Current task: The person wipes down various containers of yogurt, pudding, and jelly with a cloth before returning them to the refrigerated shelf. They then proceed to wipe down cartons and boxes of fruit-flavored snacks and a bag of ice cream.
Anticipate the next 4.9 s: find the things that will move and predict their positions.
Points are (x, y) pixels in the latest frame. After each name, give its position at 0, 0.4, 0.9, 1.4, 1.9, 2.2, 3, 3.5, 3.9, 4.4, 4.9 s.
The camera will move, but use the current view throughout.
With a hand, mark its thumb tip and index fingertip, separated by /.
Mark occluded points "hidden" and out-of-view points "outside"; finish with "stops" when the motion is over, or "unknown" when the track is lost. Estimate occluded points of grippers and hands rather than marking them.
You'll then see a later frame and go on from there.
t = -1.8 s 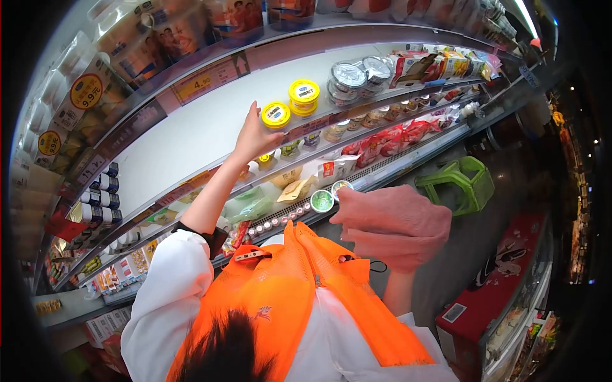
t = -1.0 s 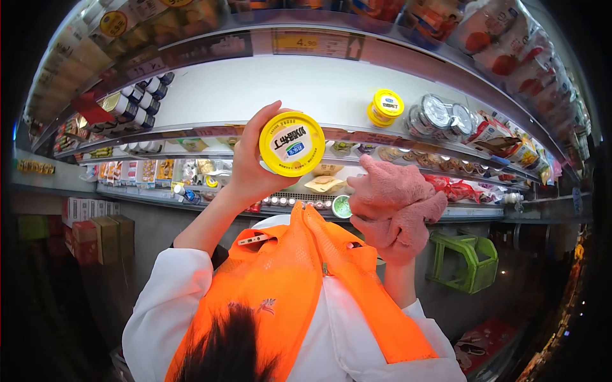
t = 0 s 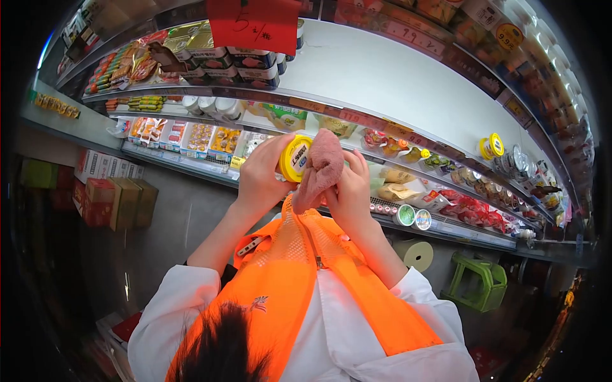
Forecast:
pink cloth: (320, 169) (308, 182) (310, 176) (370, 176) (360, 181) (347, 174) (386, 183) (344, 188) (376, 190) (347, 182) (373, 189)
white pudding cup with yellow lid: (295, 159) (295, 151) (304, 154) (302, 137) (320, 150) (336, 158) (331, 154) (331, 166) (340, 176) (333, 163) (347, 194)
left hand: (300, 171)/(293, 134) (301, 168)/(301, 131) (315, 168)/(310, 132) (286, 127)/(308, 122) (294, 138)/(326, 133) (321, 163)/(333, 141) (309, 140)/(345, 145) (317, 154)/(343, 165) (316, 151)/(348, 162) (315, 153)/(341, 161) (338, 213)/(344, 181)
right hand: (323, 183)/(321, 166) (305, 198)/(303, 180) (303, 195)/(307, 173) (341, 175)/(352, 184) (331, 185)/(346, 167) (328, 183)/(352, 147) (344, 186)/(359, 168) (350, 171)/(355, 152) (341, 167)/(351, 140) (337, 183)/(362, 150) (337, 193)/(344, 161)

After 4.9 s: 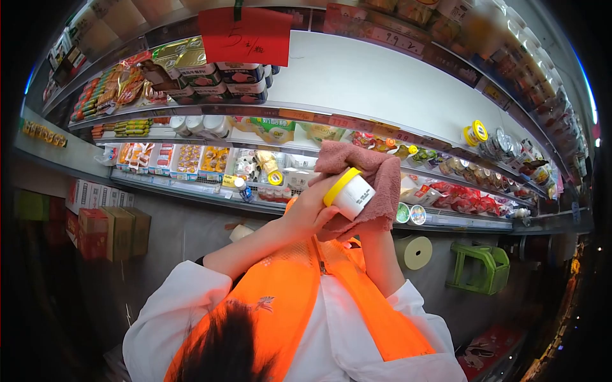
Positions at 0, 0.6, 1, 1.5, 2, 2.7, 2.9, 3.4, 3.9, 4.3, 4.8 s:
pink cloth: (375, 183) (342, 177) (316, 165) (320, 187) (318, 197) (375, 203) (370, 204) (353, 179) (444, 192) (481, 198) (482, 209)
white pudding cup with yellow lid: (349, 193) (332, 180) (315, 169) (312, 168) (275, 178) (257, 176) stops
left hand: (344, 211)/(345, 180) (324, 203)/(321, 170) (311, 185)/(317, 172) (299, 189)/(294, 163) (255, 178)/(264, 177) (254, 173)/(251, 172) (262, 170)/(258, 170) (340, 184)/(340, 168) (446, 179)/(448, 176) (495, 161)/(501, 146) (481, 142)/(474, 115)
right hand: (343, 191)/(344, 161) (345, 165)/(341, 163) (316, 174)/(315, 163) (319, 163)/(316, 171) (327, 184)/(325, 178) (401, 186)/(391, 171) (402, 184)/(385, 172) (379, 177)/(368, 174) (453, 198)/(444, 187) (490, 205)/(486, 195) (488, 214)/(481, 214)

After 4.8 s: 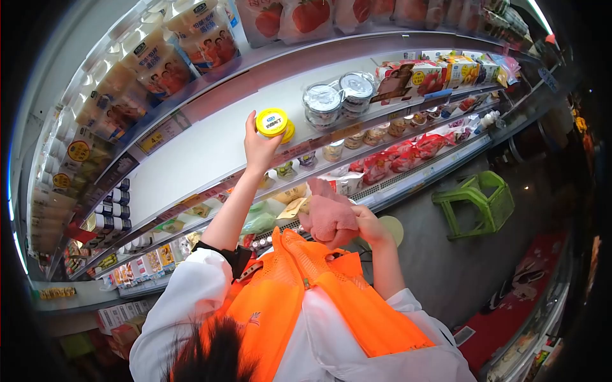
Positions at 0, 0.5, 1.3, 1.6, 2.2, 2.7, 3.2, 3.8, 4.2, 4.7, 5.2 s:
pink cloth: (329, 215) (330, 201) (194, 252) (168, 277) (161, 282) (166, 276) (157, 267) (163, 281) (169, 285) (168, 276) (167, 278)
white pudding cup with yellow lid: (272, 122) (258, 183) (182, 258) (154, 273) (155, 279) (150, 273) (166, 285) (146, 272) (152, 271) (147, 271) (157, 283)
left hand: (284, 133)/(254, 113) (268, 198)/(247, 163) (188, 267)/(176, 245) (164, 284)/(146, 262) (163, 288)/(146, 270) (156, 276)/(137, 266) (168, 294)/(159, 267) (154, 276)/(132, 265) (159, 280)/(143, 262) (153, 282)/(141, 264) (153, 290)/(156, 272)
right hand: (343, 216)/(334, 220) (349, 194)/(332, 185) (187, 259)/(188, 238) (161, 264)/(160, 254) (156, 286)/(156, 263) (162, 267)/(163, 264) (159, 275)/(159, 270) (154, 266)/(154, 255) (159, 275)/(163, 255) (162, 263)/(163, 255) (164, 274)/(160, 267)

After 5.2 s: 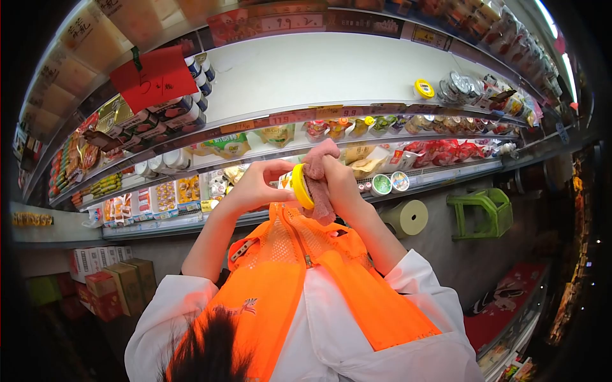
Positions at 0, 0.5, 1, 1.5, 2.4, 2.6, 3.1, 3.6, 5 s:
pink cloth: (319, 180) (316, 170) (314, 203) (325, 188) (303, 156) (309, 167) (333, 178) (330, 189) (299, 171)
white pudding cup with yellow lid: (298, 185) (297, 172) (301, 180) (304, 175) (298, 158) (297, 154) (306, 174) (305, 159) (281, 157)
left hand: (293, 194)/(300, 169) (294, 165)/(298, 161) (309, 198)/(301, 163) (309, 194)/(304, 154) (286, 143)/(306, 143) (307, 167)/(293, 139) (323, 194)/(317, 156) (276, 156)/(298, 132) (260, 142)/(292, 141)
right hand: (313, 175)/(314, 162) (297, 188)/(304, 155) (314, 158)/(295, 167) (318, 151)/(314, 149) (293, 184)/(293, 159) (303, 162)/(307, 143) (320, 145)/(308, 151) (304, 158)/(307, 150) (287, 172)/(303, 138)

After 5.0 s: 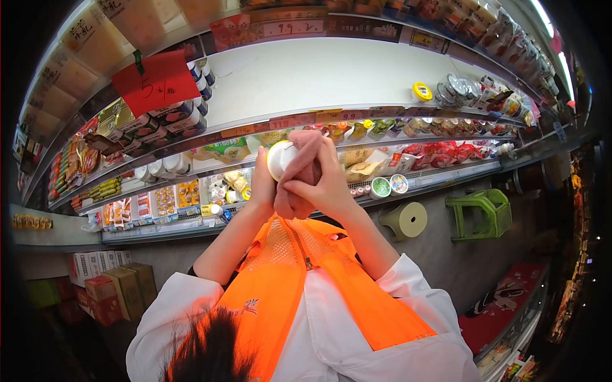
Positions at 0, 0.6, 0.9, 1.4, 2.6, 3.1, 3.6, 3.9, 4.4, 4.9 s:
pink cloth: (300, 175) (319, 194) (327, 151) (317, 193) (303, 176) (320, 187) (372, 176) (443, 183) (495, 207) (456, 145)
white pudding cup with yellow lid: (282, 160) (300, 171) (310, 160) (305, 168) (239, 183) (227, 204) hidden hidden hidden hidden
white pudding cup with yellow lid: (422, 93) (422, 93) (422, 93) (422, 93) (422, 93) (422, 93) (422, 93) (422, 93) (426, 95) (421, 118)
left hand: (261, 146)/(292, 145) (309, 186)/(302, 147) (302, 146)/(310, 134) (316, 179)/(307, 145) (228, 187)/(241, 181) (223, 199)/(229, 206) (256, 198)/(258, 199) (378, 145)/(384, 143) (429, 105)/(419, 78) (423, 132)/(418, 100)
right hand: (288, 176)/(305, 142) (307, 154)/(301, 149) (308, 172)/(325, 140) (312, 161)/(312, 146) (285, 181)/(284, 162) (308, 188)/(306, 174) (361, 173)/(360, 160) (429, 170)/(430, 158) (486, 192)/(488, 189) (447, 144)/(442, 141)

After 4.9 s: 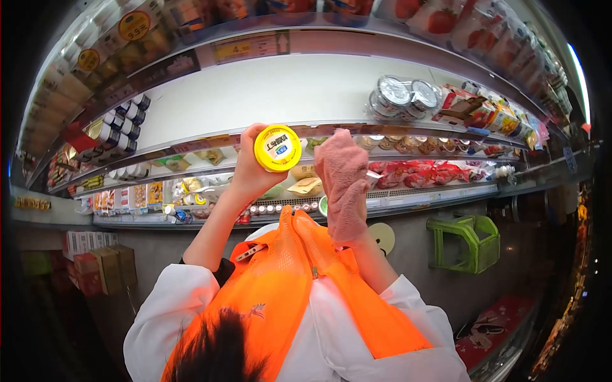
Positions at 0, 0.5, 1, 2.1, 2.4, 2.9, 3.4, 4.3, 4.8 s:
pink cloth: (342, 183) (164, 183) (134, 204) (136, 191) (135, 216) (139, 218) (140, 218) (126, 216) (151, 229)
white pudding cup with yellow lid: (277, 149) (165, 188) (135, 197) (131, 204) (124, 213) (142, 233) (131, 209) (110, 202) (154, 241)
left hand: (288, 165)/(267, 126) (179, 192)/(163, 168) (145, 203)/(131, 184) (135, 220)/(127, 185) (106, 214)/(132, 195) (136, 211)/(152, 218) (116, 202)/(133, 198) (102, 215)/(113, 190) (149, 247)/(163, 230)
right hand: (321, 183)/(321, 177) (165, 206)/(164, 181) (134, 220)/(134, 196) (138, 213)/(143, 198) (137, 222)/(133, 205) (139, 228)/(135, 220) (134, 220)/(132, 200) (115, 213)/(113, 197) (152, 236)/(151, 226)

